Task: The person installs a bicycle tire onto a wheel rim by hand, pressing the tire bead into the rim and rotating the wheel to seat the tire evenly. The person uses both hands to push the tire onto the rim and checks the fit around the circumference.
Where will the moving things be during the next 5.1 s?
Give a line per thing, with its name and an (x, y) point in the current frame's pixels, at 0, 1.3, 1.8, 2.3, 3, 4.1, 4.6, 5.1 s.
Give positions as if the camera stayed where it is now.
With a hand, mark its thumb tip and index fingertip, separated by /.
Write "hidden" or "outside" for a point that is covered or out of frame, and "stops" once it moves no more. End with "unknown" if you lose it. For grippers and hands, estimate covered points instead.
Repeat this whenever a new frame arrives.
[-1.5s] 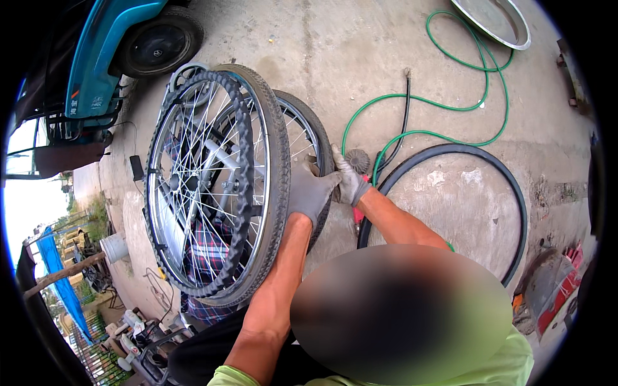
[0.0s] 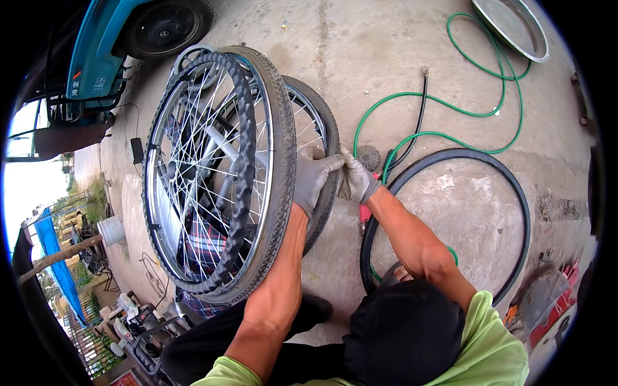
left hand: (339, 158)/(331, 159) (335, 156)/(336, 152) (330, 162)/(334, 158) (321, 187)/(326, 183) (319, 213)/(320, 208) (322, 213)/(324, 210) (313, 234)/(312, 232) (313, 243)/(311, 241)
right hand: (342, 145)/(313, 155) (333, 128)/(332, 138) (324, 130)/(332, 140) (329, 132)/(329, 143) (332, 155)/(351, 162) (343, 178)/(339, 183) (337, 181)/(334, 183) (322, 212)/(322, 208)

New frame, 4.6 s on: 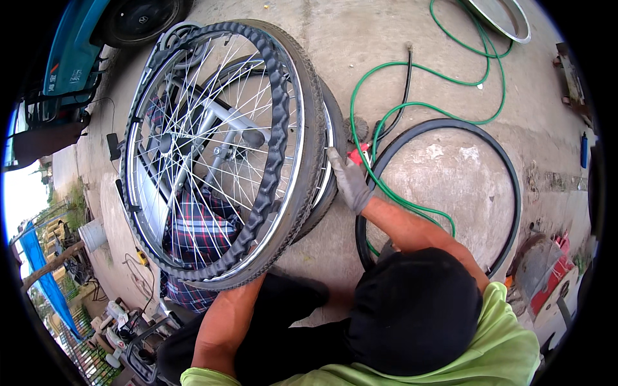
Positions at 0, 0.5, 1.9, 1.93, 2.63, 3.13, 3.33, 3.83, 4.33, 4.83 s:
left hand: (310, 206)/(309, 204) (311, 216)/(308, 214) (257, 196)/(252, 186) (258, 197)/(254, 187) (298, 204)/(296, 198) (310, 217)/(297, 200) (315, 218)/(299, 202) (308, 221)/(302, 207) (301, 227)/(293, 208) (305, 238)/(292, 219)
right hand: (333, 149)/(328, 154) (319, 182)/(317, 181) (321, 101)/(318, 115) (320, 101)/(317, 115) (332, 185)/(319, 158) (337, 181)/(296, 158) (338, 184)/(297, 163) (336, 186)/(303, 167) (330, 192)/(303, 175) (307, 209)/(295, 193)

